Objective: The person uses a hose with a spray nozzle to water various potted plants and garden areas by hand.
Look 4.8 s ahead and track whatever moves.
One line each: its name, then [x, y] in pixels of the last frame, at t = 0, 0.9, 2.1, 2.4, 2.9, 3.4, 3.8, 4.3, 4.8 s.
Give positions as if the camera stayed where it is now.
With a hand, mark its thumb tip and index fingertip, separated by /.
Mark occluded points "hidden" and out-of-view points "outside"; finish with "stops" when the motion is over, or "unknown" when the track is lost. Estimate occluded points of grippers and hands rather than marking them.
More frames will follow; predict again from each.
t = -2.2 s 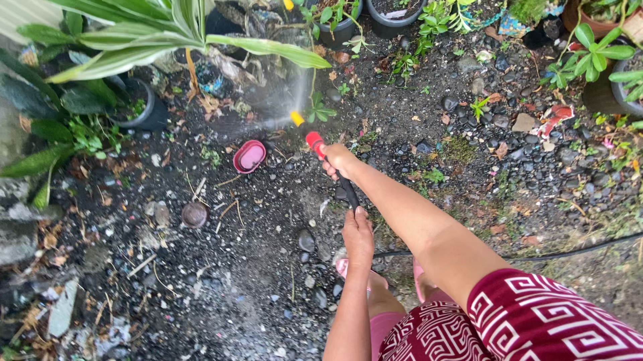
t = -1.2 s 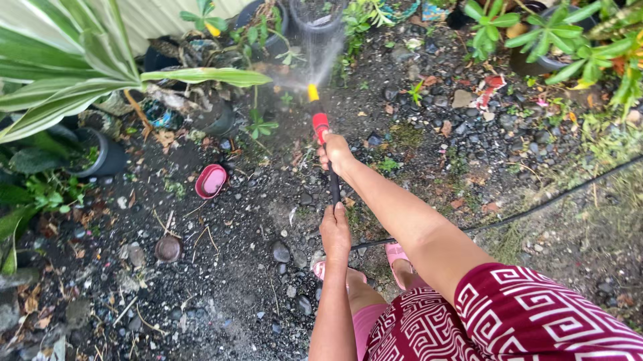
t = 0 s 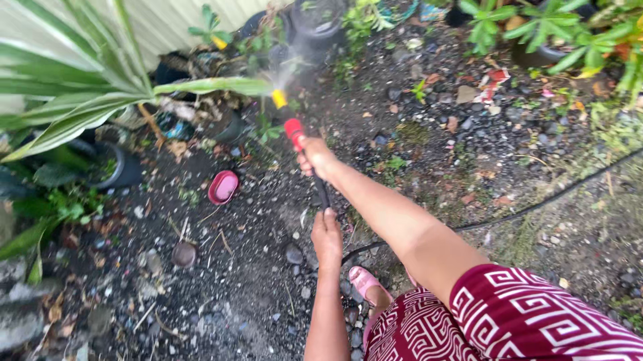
black garden hose with red and yellow spray nozzle: [293, 128] [205, 188] [232, 181] [197, 189] [275, 145] [138, 207] [84, 267] [71, 237] [27, 240]
left hand: [329, 210]/[335, 219] [277, 254]/[289, 257] [291, 249]/[303, 255] [281, 253]/[292, 255] [305, 229]/[312, 235] [210, 280]/[223, 280] [177, 313]/[191, 309] [165, 287]/[180, 284] [122, 293]/[138, 288]
right hand: [301, 137]/[298, 149] [219, 195]/[222, 202] [244, 188]/[245, 199] [216, 196]/[218, 208] [285, 155]/[281, 167] [156, 216]/[157, 226] [109, 267]/[117, 275] [93, 242]/[103, 249] [53, 246]/[63, 251]

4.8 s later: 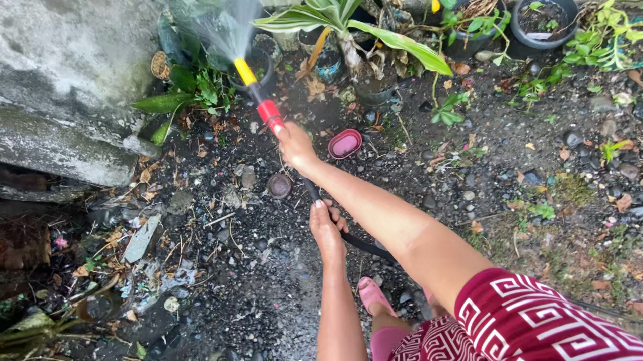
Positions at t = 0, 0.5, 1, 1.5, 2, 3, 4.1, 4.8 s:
black garden hose with red and yellow spray nozzle: [268, 110] [244, 134] [240, 155] [259, 142] [233, 125] [251, 102] [238, 112] [243, 123]
left hand: [317, 202]/[330, 205] [294, 214]/[308, 216] [294, 223]/[307, 225] [302, 216]/[315, 219] [288, 206]/[303, 209] [303, 192]/[318, 195] [296, 199]/[309, 206] [302, 203]/[313, 191]
right hand: [277, 127]/[277, 136] [259, 149]/[261, 154] [253, 164]/[258, 170] [271, 152]/[276, 157] [249, 138]/[249, 146] [265, 116]/[266, 124] [256, 125]/[257, 132] [257, 135]/[266, 140]

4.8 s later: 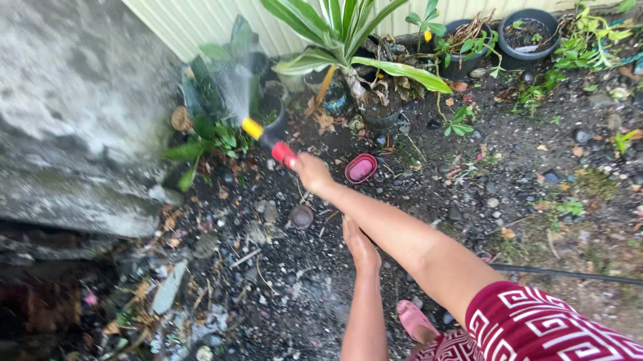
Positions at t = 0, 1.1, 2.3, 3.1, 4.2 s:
black garden hose with red and yellow spray nozzle: [282, 151] [316, 131] [357, 159] [293, 198] [304, 198]
left hand: [347, 217]/[355, 206] [364, 210]/[377, 214] [391, 240]/[399, 245] [355, 258]/[366, 262] [319, 233]/[340, 235]
right hand: [293, 161]/[300, 166] [320, 144]/[322, 151] [362, 173]/[362, 179] [304, 207]/[308, 216] [312, 206]/[311, 214]

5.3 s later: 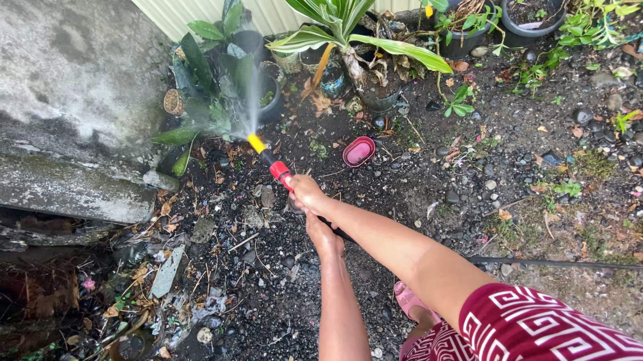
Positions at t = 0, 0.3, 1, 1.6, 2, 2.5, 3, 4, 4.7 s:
black garden hose with red and yellow spray nozzle: [279, 170] [277, 180] [271, 186] [348, 152] [271, 183] [291, 169] [269, 179] [355, 145] [298, 156]
left hand: [304, 209]/[318, 202] [312, 213]/[323, 205] [307, 217]/[319, 208] [348, 195]/[364, 205] [306, 215]/[315, 209] [309, 210]/[326, 213] [301, 215]/[314, 210] [361, 190]/[377, 197] [323, 200]/[335, 194]
right hand: [290, 181]/[290, 188] [288, 187]/[291, 196] [281, 192]/[286, 201] [350, 165]/[348, 171] [280, 192]/[284, 200] [298, 179]/[299, 189] [279, 189]/[280, 193] [357, 158]/[357, 163] [308, 170]/[306, 174]

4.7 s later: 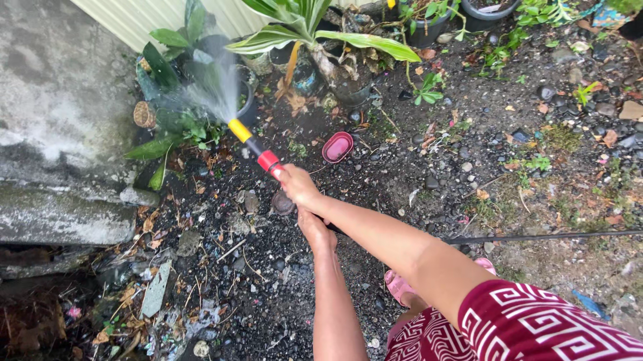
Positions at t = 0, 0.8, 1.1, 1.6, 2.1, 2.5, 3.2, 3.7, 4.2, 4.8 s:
black garden hose with red and yellow spray nozzle: [268, 160] [361, 131] [348, 135] [273, 161] [328, 135] [403, 113] [545, 84] outside [569, 81] [542, 81]
left hand: [298, 202]/[310, 195] [368, 175]/[384, 183] [358, 177]/[376, 183] [306, 200]/[321, 200] [349, 183]/[363, 187] [409, 160]/[424, 172] [530, 135]/[537, 155] [605, 133]/[610, 153] [553, 135]/[561, 153] [528, 135]/[538, 150]
right hand: [280, 174]/[279, 178] [363, 143]/[361, 152] [350, 146]/[348, 154] [284, 173]/[284, 180] [334, 147]/[333, 158] [402, 129]/[399, 137] [538, 105]/[529, 110] [626, 101]/[616, 104] [559, 100]/[548, 104] [535, 97]/[525, 109]

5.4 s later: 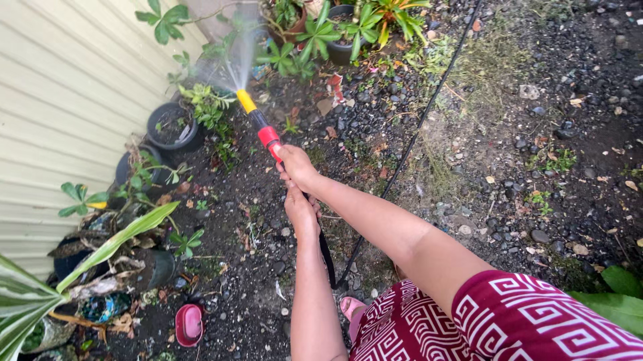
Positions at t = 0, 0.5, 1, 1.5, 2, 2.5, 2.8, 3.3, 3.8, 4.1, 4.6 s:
black garden hose with red and yellow spray nozzle: [268, 135] [322, 117] [354, 94] [318, 90] [320, 112] [305, 126] [264, 152] [297, 106] [352, 1] [376, 48] [383, 86]
left hand: [290, 183]/[307, 190] [332, 159]/[345, 174] [357, 137]/[369, 153] [334, 134]/[349, 145] [333, 152]/[346, 163] [318, 166]/[334, 177] [287, 189]/[302, 196] [312, 150]/[326, 164] [362, 68]/[375, 83] [380, 95]/[393, 113] [388, 121]/[399, 140]
right hand: [277, 148]/[278, 158] [328, 134]/[325, 138] [358, 107]/[351, 114] [324, 103]/[321, 111] [325, 126]/[324, 132] [309, 137]/[309, 146] [273, 161]/[272, 168] [304, 121]/[301, 126] [360, 27]/[354, 32] [378, 65]/[374, 76] [385, 99]/[381, 106]

